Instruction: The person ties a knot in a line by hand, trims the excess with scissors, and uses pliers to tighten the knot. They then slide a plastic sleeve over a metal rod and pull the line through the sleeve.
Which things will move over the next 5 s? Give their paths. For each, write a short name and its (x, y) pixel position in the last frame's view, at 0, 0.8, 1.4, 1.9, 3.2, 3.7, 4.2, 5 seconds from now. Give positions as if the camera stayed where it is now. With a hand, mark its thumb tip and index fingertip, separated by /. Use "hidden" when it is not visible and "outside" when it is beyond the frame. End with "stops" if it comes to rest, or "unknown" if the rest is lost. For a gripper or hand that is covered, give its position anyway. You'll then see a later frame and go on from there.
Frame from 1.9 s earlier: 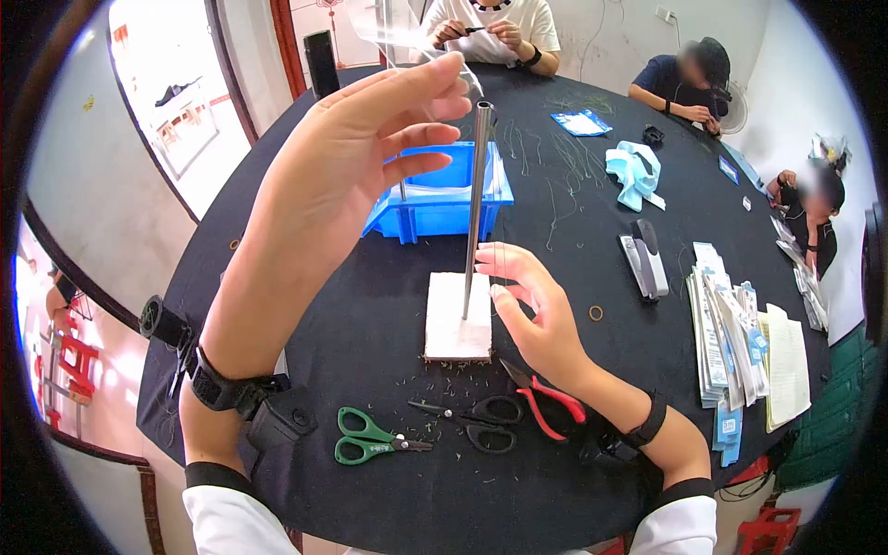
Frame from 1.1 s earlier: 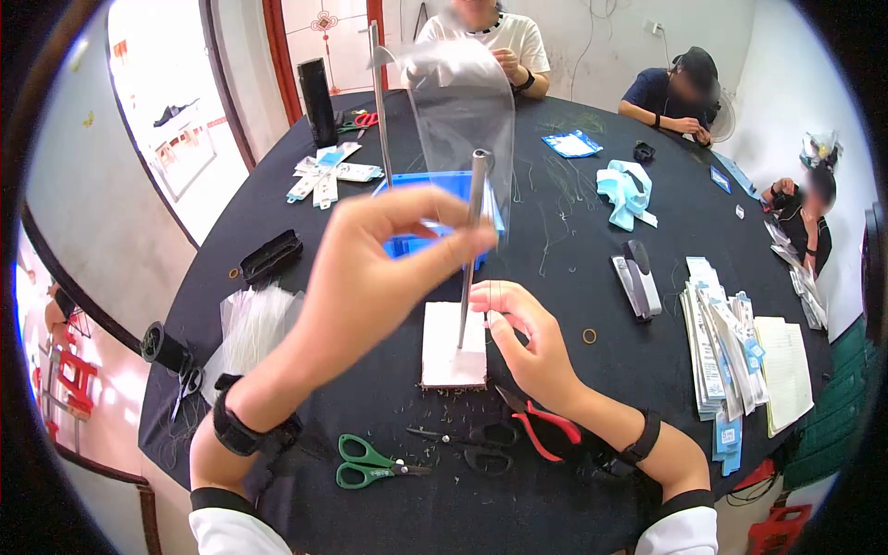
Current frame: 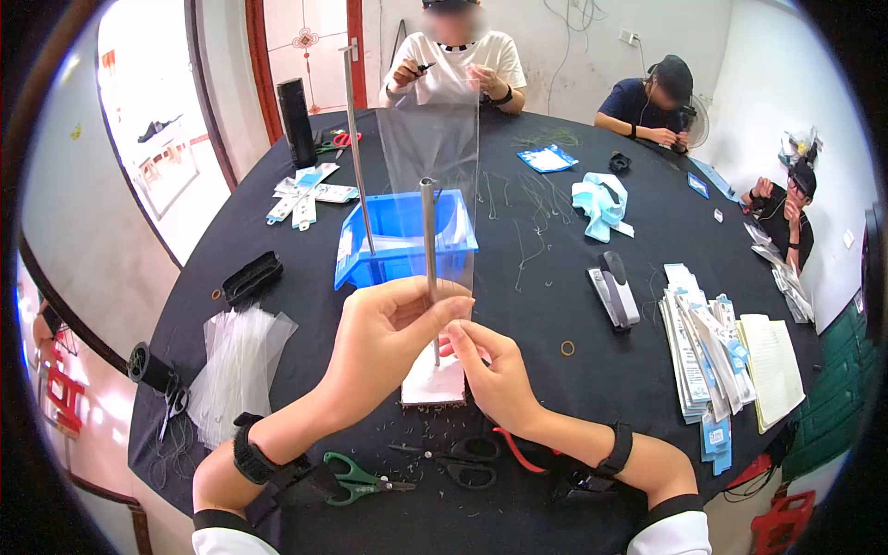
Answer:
clear plastic sleeve: (430, 187) (418, 193) (432, 198) (449, 222) (450, 263) (448, 260) (441, 259) (443, 252)
left hand: (453, 308)/(459, 294) (455, 316)/(459, 312) (452, 321)/(458, 317) (451, 327)/(458, 326) (457, 333)/(462, 332) stops
right hand: (450, 335)/(435, 329) (449, 336)/(437, 339) (448, 364)/(447, 342) (496, 292)/(492, 263) (427, 197)/(426, 189) (426, 192)/(432, 181) (437, 194)/(443, 180) (451, 176)/(459, 164)

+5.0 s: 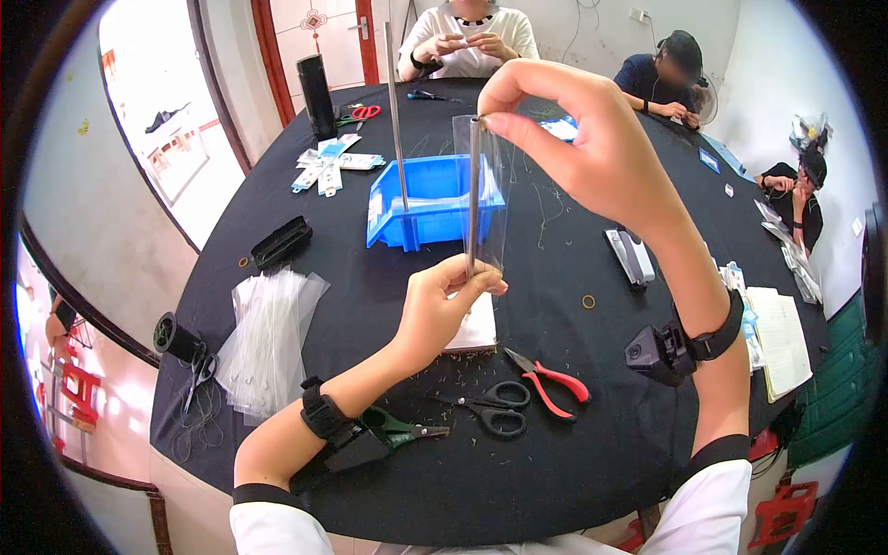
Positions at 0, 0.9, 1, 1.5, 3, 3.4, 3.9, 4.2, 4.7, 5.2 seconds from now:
clear plastic sleeve: (481, 197) (441, 12) outside (341, 230) (276, 339) hidden hidden hidden hidden hidden
thin green line with hook: (545, 222) (545, 222) (545, 222) hidden hidden hidden (539, 206) (544, 226) (494, 316) (497, 301)
left hand: (491, 278)/(495, 278) (516, 75)/(521, 80) (509, 33)/(515, 33) (311, 165)/(312, 116) (345, 354)/(344, 337) (362, 340)/(366, 331) (388, 327)/(396, 323) (424, 340)/(432, 336) (467, 383)/(485, 338) (442, 370)/(453, 407)

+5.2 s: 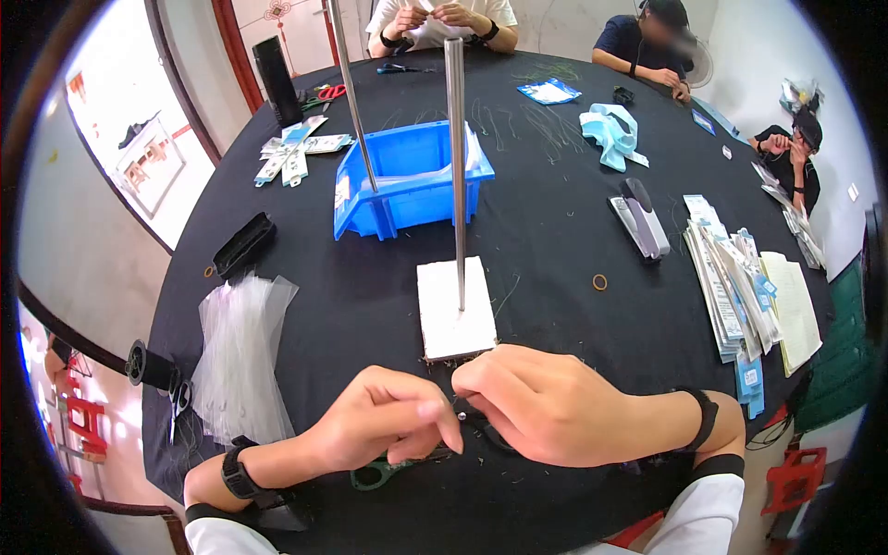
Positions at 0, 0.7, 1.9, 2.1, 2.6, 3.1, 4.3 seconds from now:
thin green line with hook: (499, 305) (455, 377) (438, 398) (439, 398) (441, 398) (441, 397) (447, 412)
left hand: (433, 402)/(452, 444) (429, 375)/(458, 365) (430, 409)/(447, 414) (430, 411)/(447, 415) (428, 415)/(441, 418) (431, 419)/(435, 412) (439, 420)/(441, 415)
right hand: (484, 414)/(471, 391) (472, 385)/(467, 382) (456, 395)/(445, 390) (459, 393)/(448, 392) (467, 401)/(460, 401) (471, 401)/(455, 402) (462, 418)/(450, 410)

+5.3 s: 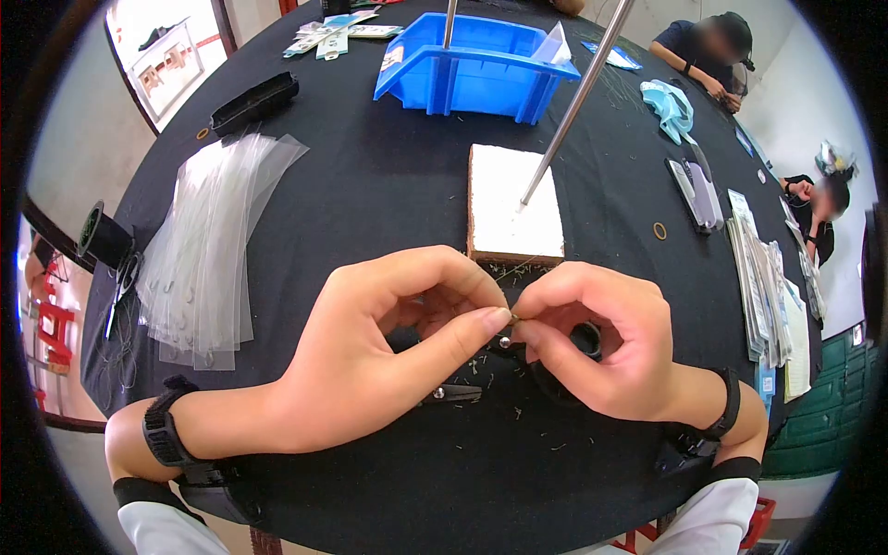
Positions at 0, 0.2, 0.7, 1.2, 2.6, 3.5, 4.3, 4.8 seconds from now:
red and black needle-nose pliers: hidden hidden hidden (603, 316) (528, 353) (540, 354) (572, 361) (593, 350)
thin green line with hook: (511, 308) (509, 309) (502, 304) (487, 285) (492, 289) (492, 291) (495, 294) (499, 287)
left hand: (493, 322)/(493, 313) (493, 322)/(492, 314) (493, 325)/(491, 321) (472, 290)/(472, 296) (476, 301)/(476, 295) (478, 315)/(472, 312) (481, 316)/(479, 317) (480, 325)/(474, 325)
right hand: (527, 330)/(522, 314) (532, 320)/(529, 305) (539, 319)/(524, 295) (611, 371)/(637, 335) (569, 424)/(525, 379) (561, 419)/(540, 395) (599, 388)/(548, 401) (594, 397)/(558, 394)

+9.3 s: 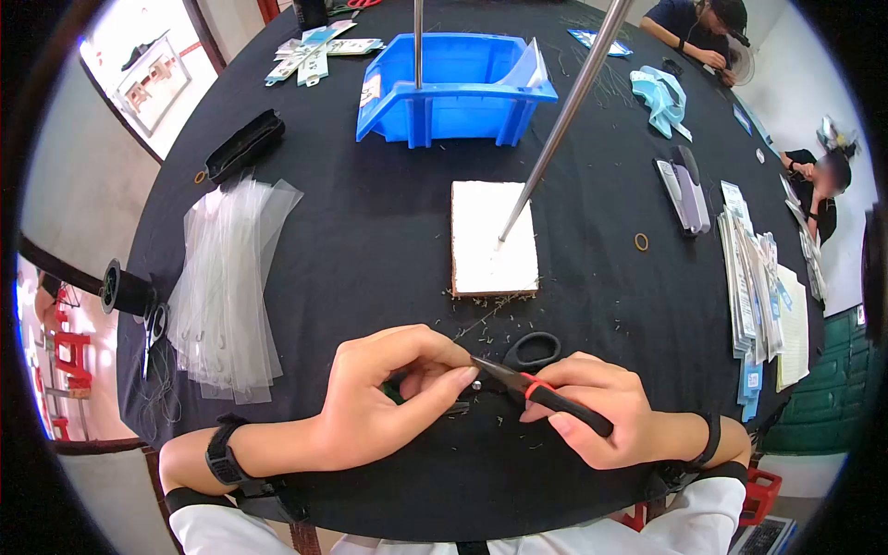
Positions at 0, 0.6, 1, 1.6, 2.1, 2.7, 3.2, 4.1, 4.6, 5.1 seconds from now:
red and black needle-nose pliers: (531, 387) (533, 382) (534, 386) (535, 355) (534, 356) (533, 357) (533, 359) (540, 369) stops
left hand: (460, 375)/(458, 368) (458, 371)/(459, 365) (460, 376)/(458, 369) (452, 343)/(454, 348) (456, 349)/(456, 354) (454, 352)/(457, 356) (454, 353)/(451, 352) (458, 361)/(454, 357) (460, 357)/(467, 345) (464, 364)/(469, 352)
right hand: (553, 424)/(529, 408) (550, 424)/(527, 399) (550, 425)/(530, 406) (532, 405)/(536, 365) (532, 404)/(535, 367) (533, 403)/(536, 371) (534, 406)/(537, 366) (540, 408)/(546, 379) stops

